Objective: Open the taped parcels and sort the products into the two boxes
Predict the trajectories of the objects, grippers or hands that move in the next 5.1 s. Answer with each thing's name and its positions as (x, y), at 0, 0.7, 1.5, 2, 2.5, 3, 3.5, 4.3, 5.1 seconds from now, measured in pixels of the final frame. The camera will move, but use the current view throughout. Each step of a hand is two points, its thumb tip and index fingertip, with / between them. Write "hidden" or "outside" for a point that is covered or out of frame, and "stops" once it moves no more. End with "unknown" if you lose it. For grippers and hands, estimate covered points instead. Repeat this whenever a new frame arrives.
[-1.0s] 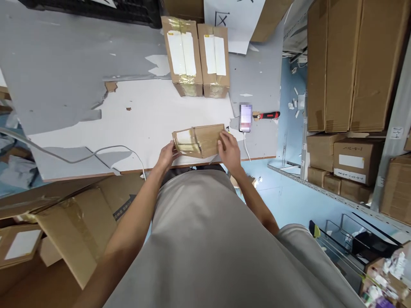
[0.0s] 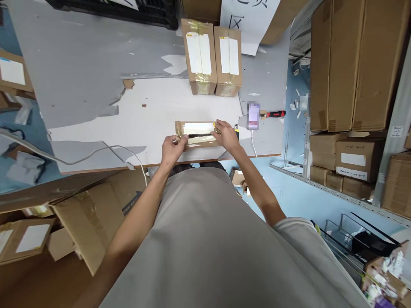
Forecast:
white foam wrap: hidden (201, 135) (201, 135) (203, 135) (202, 134) (206, 138) (210, 131) (192, 128) (184, 127)
left hand: (186, 136)/(181, 143) (186, 149)/(182, 137) (186, 147)/(186, 133) (202, 144)/(204, 142) (202, 139)/(203, 139) (199, 133)/(199, 132) (199, 133)/(202, 130) (182, 130)/(184, 132) (191, 136)/(185, 133)
right hand: (211, 133)/(210, 127) (218, 113)/(221, 113) (212, 150)/(213, 126) (210, 151)/(214, 124) (210, 153)/(213, 127) (212, 147)/(213, 132) (219, 133)/(222, 121) (209, 133)/(217, 127) (214, 133)/(219, 123)

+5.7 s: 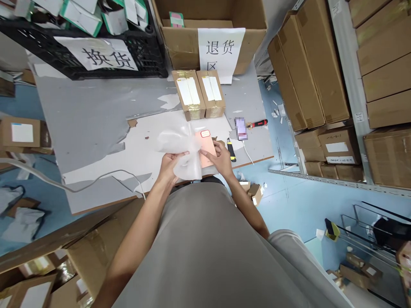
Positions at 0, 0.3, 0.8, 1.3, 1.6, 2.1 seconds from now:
white foam wrap: (180, 148) (171, 140) (206, 160) (198, 160) hidden hidden
flat pink product packet: (205, 148) (216, 145) (251, 133) (202, 153) (209, 142) (214, 128)
left hand: (192, 152)/(186, 151) (180, 144)/(174, 147) (195, 153)/(199, 154) (187, 154)/(187, 144) (203, 148)/(200, 143) (215, 145)/(215, 139)
right hand: (201, 150)/(207, 143) (221, 145)/(225, 146) (256, 140)/(256, 141) (207, 159)/(206, 159) (216, 141)/(218, 142) (211, 141)/(210, 132)

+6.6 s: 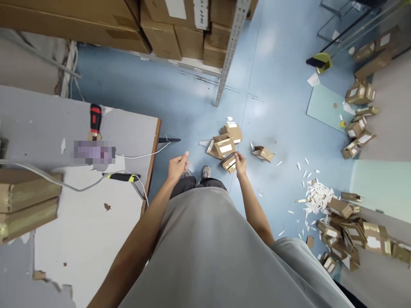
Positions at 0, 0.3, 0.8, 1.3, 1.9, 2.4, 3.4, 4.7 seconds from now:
small taped cardboard parcel: (26, 190) (26, 190) (26, 190) (26, 190) outside (15, 189) (115, 212) (127, 198)
left hand: (189, 151)/(186, 163) (152, 178)/(156, 182) (88, 240)/(90, 233) (6, 306)/(9, 293) (9, 304)/(24, 285) (15, 288)/(27, 271) unknown
right hand: (235, 153)/(231, 152) (205, 150)/(205, 151) (135, 184)/(141, 181) (28, 231)/(38, 212) (22, 202)/(7, 189) (46, 202)/(21, 190) (125, 221)/(123, 196) (138, 191)/(141, 187)

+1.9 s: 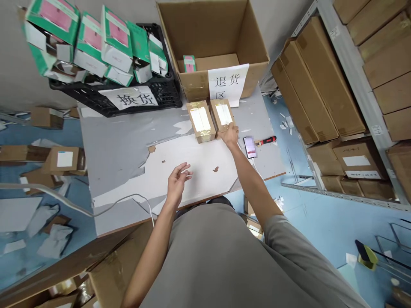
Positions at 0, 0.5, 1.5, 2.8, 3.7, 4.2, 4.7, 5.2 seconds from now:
small taped cardboard parcel: (223, 116) (239, 136) (223, 178) (228, 177) (241, 177) (242, 177) (256, 182) (247, 182)
right hand: (219, 132)/(225, 124) (241, 154)/(249, 144) (229, 194)/(239, 180) (242, 186)/(241, 184) (255, 186)/(254, 184) (253, 188)/(255, 183) (271, 192)/(261, 191) (262, 189)/(262, 186)

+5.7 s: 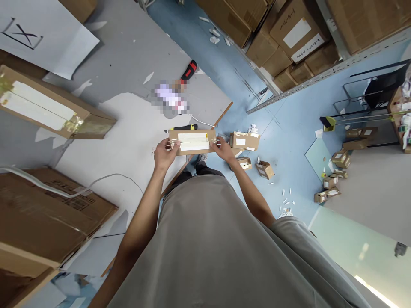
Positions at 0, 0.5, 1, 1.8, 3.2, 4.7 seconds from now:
small taped cardboard parcel: (193, 141) (194, 145) (193, 146) (184, 145) (185, 140) (187, 141)
black and yellow utility knife: (184, 127) (184, 127) (186, 122) (211, 132) (169, 150) (218, 139)
left hand: (177, 142)/(174, 140) (182, 125)/(176, 121) (183, 131)/(179, 127) (193, 140)/(192, 130) (177, 148)/(172, 133) (176, 147)/(172, 135)
right hand: (209, 142)/(212, 139) (211, 144)/(213, 140) (210, 145)/(212, 140) (209, 133)/(208, 136) (184, 145)/(183, 141) (225, 140)/(222, 138)

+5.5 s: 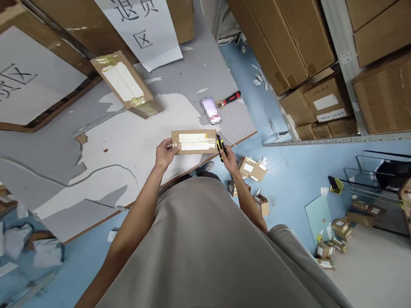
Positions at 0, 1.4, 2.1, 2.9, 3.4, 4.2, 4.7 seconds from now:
small taped cardboard parcel: (194, 142) (162, 150) (163, 152) (159, 151) (160, 151) (164, 152) (156, 158)
black and yellow utility knife: (221, 147) hidden (183, 141) (157, 163) (148, 164) (163, 173) (177, 143)
left hand: (182, 145)/(174, 140) (175, 162)/(153, 133) (142, 154)/(144, 151) (140, 152)/(142, 150) (142, 152)/(144, 149) (140, 152)/(143, 150) (130, 160)/(131, 158)

